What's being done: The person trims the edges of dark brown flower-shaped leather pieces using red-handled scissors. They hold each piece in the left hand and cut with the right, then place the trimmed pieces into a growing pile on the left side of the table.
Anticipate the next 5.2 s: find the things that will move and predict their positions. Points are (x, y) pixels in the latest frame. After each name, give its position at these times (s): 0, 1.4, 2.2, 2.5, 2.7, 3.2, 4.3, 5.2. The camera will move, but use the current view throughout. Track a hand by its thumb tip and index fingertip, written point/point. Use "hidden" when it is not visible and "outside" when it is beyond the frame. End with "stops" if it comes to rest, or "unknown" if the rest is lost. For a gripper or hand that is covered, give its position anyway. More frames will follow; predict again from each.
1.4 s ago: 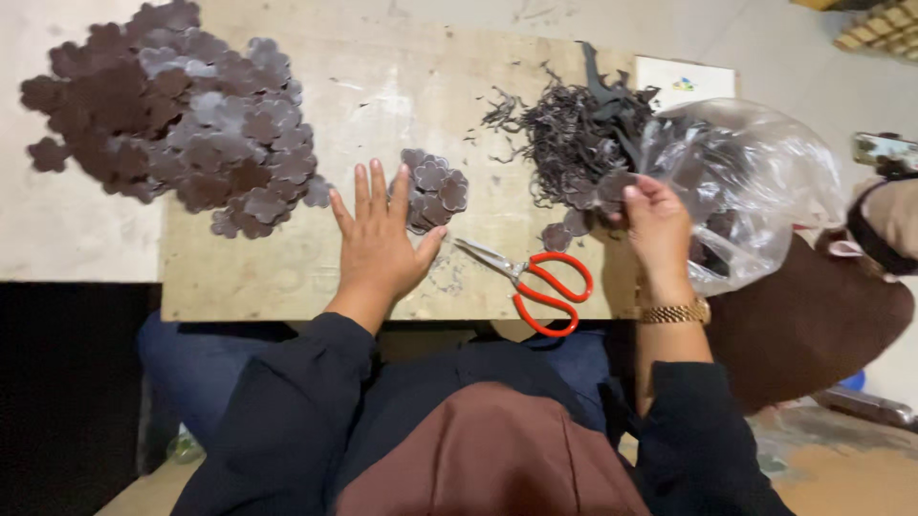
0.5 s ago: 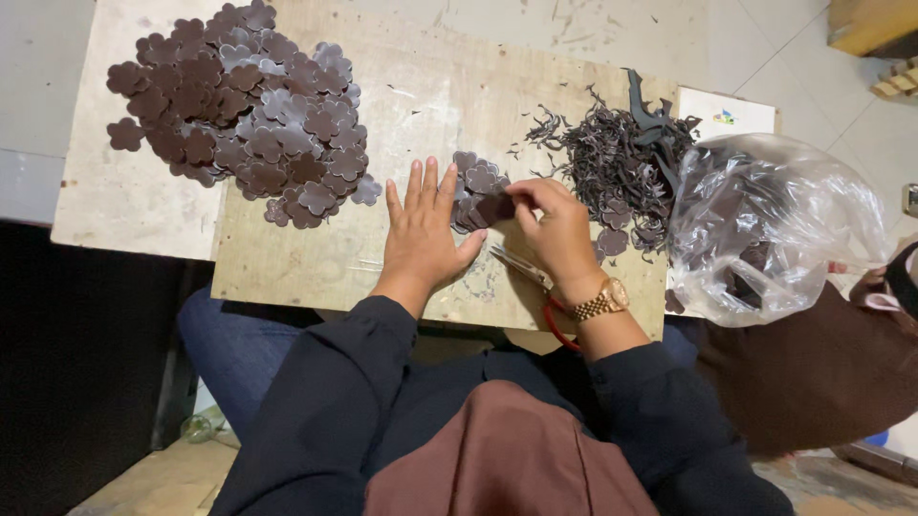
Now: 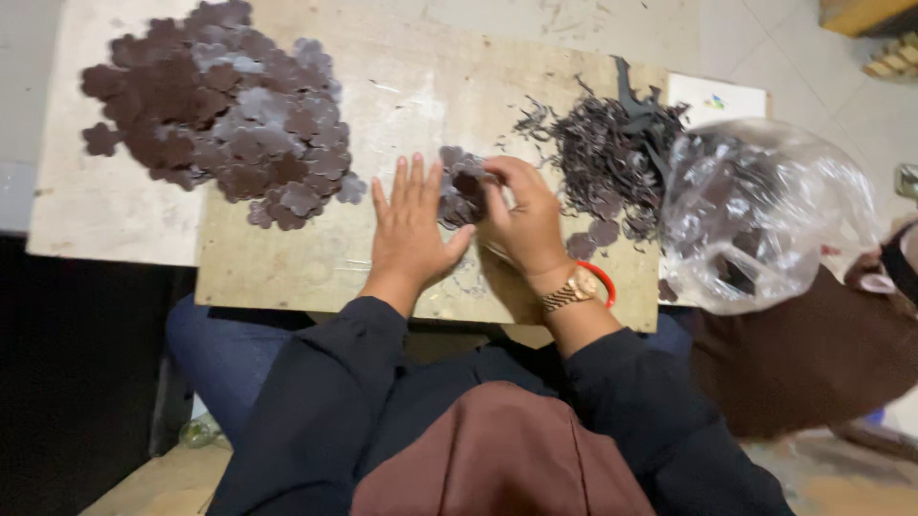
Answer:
brown leather flower piece: (604, 232) (593, 228) (588, 202) (591, 191) (518, 188) hidden hidden hidden
right hand: (489, 183)/(489, 167) (576, 240)/(600, 227) (593, 208)/(593, 200) (590, 198)/(599, 190) (522, 197)/(520, 186) (560, 254)/(573, 236) (502, 233)/(505, 189) (619, 191)/(618, 183)

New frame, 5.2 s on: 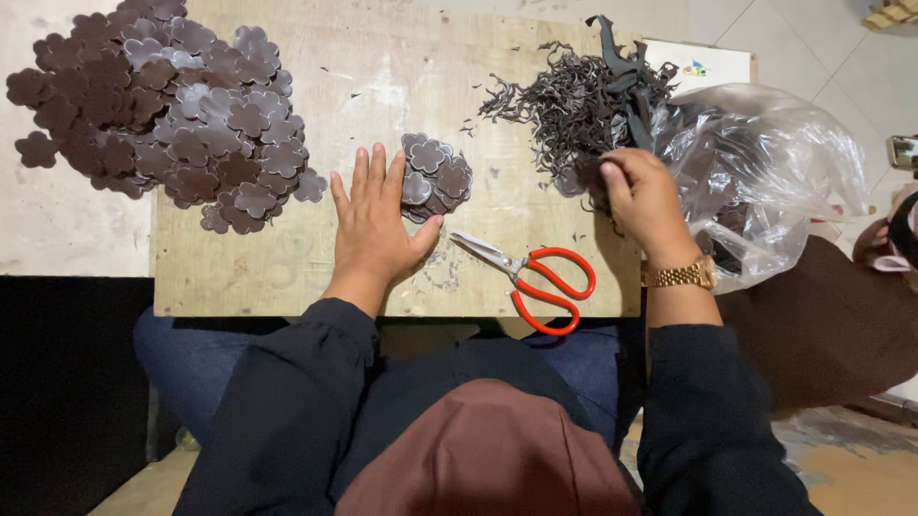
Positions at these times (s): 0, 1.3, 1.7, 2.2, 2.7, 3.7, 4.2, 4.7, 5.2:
brown leather flower piece: hidden (600, 193) (571, 187) (457, 180) hidden hidden hidden hidden hidden
rounded brown leather piece: hidden hidden hidden hidden (568, 182) (558, 206) (564, 204) (562, 208) (499, 191)
right hand: (606, 166)/(605, 158) (604, 202)/(606, 190) (581, 194)/(585, 183) (477, 199)/(467, 184) (584, 213)/(589, 201) (545, 219)/(574, 196) (551, 224)/(578, 197) (547, 225)/(574, 197) (495, 209)/(513, 209)

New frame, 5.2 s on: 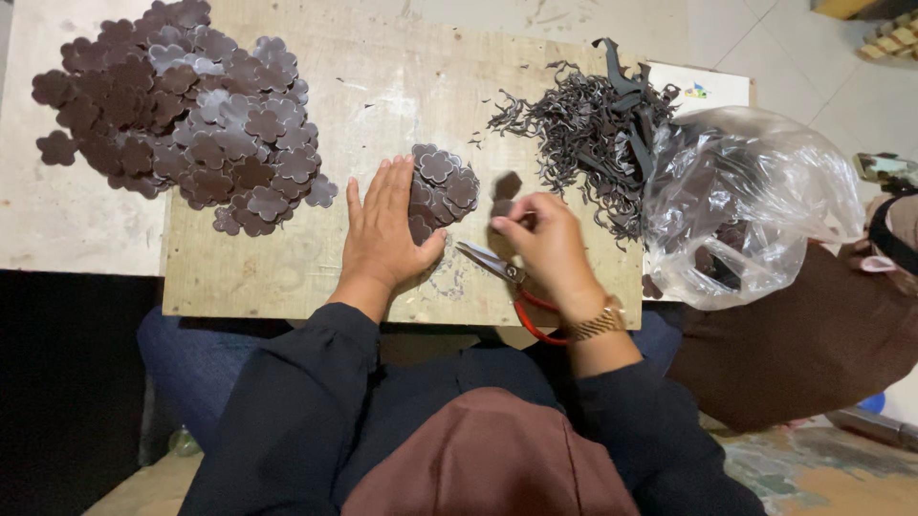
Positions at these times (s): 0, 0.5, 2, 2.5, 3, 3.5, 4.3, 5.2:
rounded brown leather piece: (503, 205) hidden (497, 228) stops
brown leather flower piece: hidden hidden hidden hidden (568, 204) (566, 207) (466, 201) (454, 240)
heap of dark leather trimmings: (591, 132) (591, 132) (591, 132) (591, 132) (591, 132) (591, 132) (591, 132) (596, 157)
right hand: (499, 222)/(517, 223) (481, 203)/(479, 189) (627, 180)/(629, 164) (609, 193)/(614, 187) (581, 200)/(585, 190) (552, 217)/(563, 197) (481, 220)/(483, 197) (621, 120)/(620, 101)

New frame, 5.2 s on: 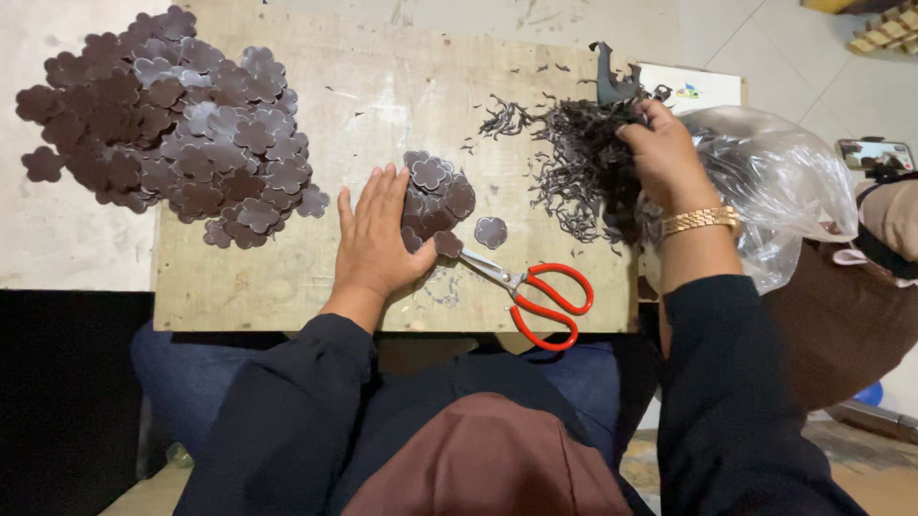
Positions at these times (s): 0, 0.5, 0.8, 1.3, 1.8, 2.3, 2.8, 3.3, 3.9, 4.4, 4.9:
brown leather flower piece: hidden hidden hidden hidden hidden (586, 172) (602, 191) (618, 183) (613, 179) (567, 170) (546, 197)
left hand: (432, 242)/(400, 168) (427, 246)/(396, 173) (428, 241)/(398, 170) (430, 242)/(398, 170) (431, 243)/(397, 172) (431, 242)/(398, 172) (438, 247)/(405, 171) (415, 231)/(381, 169) (455, 212)/(444, 170) (557, 161)/(560, 152) (539, 174)/(538, 156)
right hand: (613, 120)/(611, 101) (641, 144)/(645, 124) (593, 195)/(597, 171) (616, 185)/(617, 177) (612, 189)/(630, 186) (593, 181)/(612, 174) (590, 192)/(601, 186) (520, 201)/(528, 184) (601, 178)/(614, 173) (575, 177)/(574, 162) (606, 160)/(609, 155)

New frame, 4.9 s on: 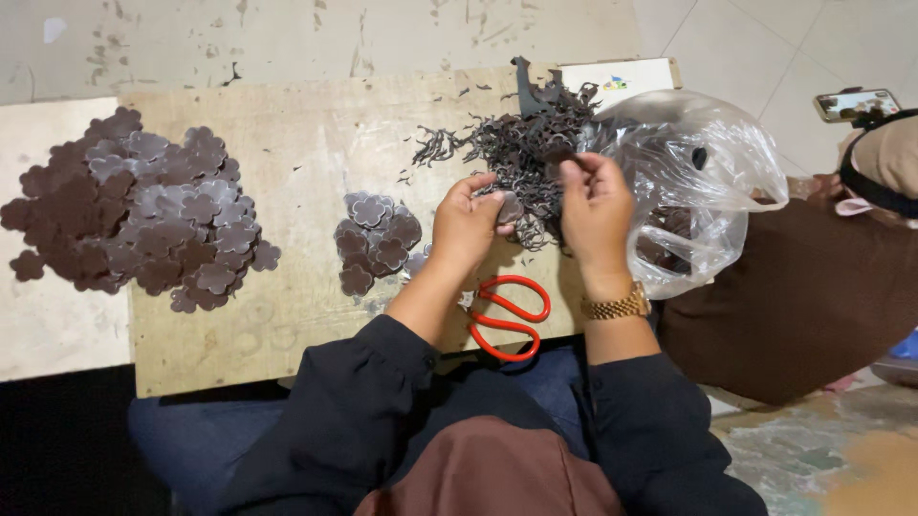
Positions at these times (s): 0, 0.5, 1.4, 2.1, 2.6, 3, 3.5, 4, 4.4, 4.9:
brown leather flower piece: (506, 208) (458, 227) (427, 265) (427, 265) (427, 265) (427, 265) hidden hidden hidden hidden
left hand: (504, 186)/(501, 168) (459, 218)/(456, 199) (396, 239)/(364, 206) (421, 248)/(376, 205) (431, 243)/(387, 200) (431, 235)/(386, 193) (445, 243)/(391, 191) (450, 256)/(422, 207) (442, 253)/(413, 207) (439, 253)/(410, 211)
right hand: (565, 160)/(570, 154) (487, 235)/(490, 227) (549, 150)/(558, 137) (511, 162)/(528, 145) (584, 158)/(589, 157) (508, 161)/(505, 138) (528, 167)/(531, 158) (522, 230)/(548, 172) (572, 164)/(574, 147) (613, 158)/(607, 139)

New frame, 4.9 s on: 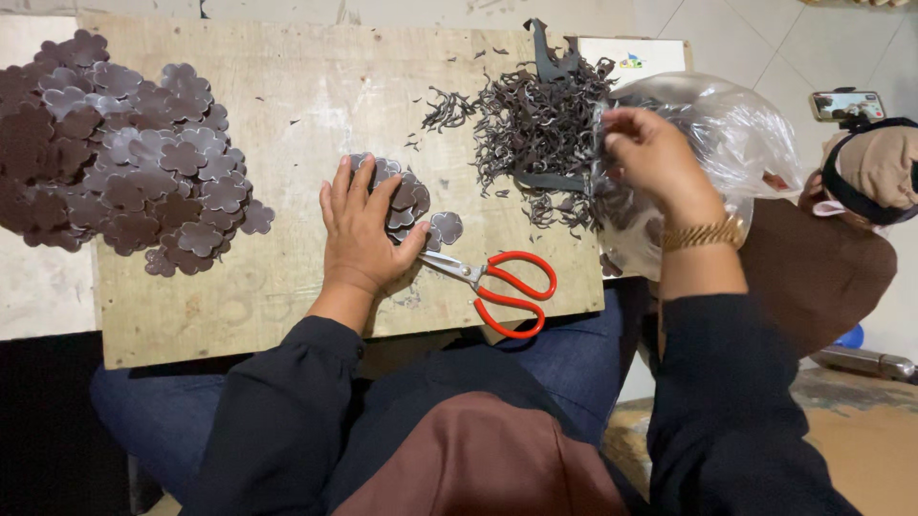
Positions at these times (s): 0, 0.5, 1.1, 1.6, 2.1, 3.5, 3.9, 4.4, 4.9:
heap of dark leather trimmings: (539, 132) (539, 132) (515, 128) (513, 128) (513, 128) (513, 128) (514, 132) (557, 144) (556, 145)
dark leather offcut strip: (551, 182) (516, 187) (507, 200) stops
left hand: (425, 226)/(397, 180) (421, 228)/(394, 181) (421, 231)/(394, 185) (432, 237)/(413, 192) (422, 234)/(415, 198) stops
right hand: (606, 140)/(601, 120) (533, 207)/(529, 187) (541, 187)/(522, 160) (561, 191)/(575, 170) (597, 226)/(603, 206) (534, 209)/(573, 167) (485, 170)/(504, 106) (595, 119)/(592, 113) (588, 150)/(595, 119)

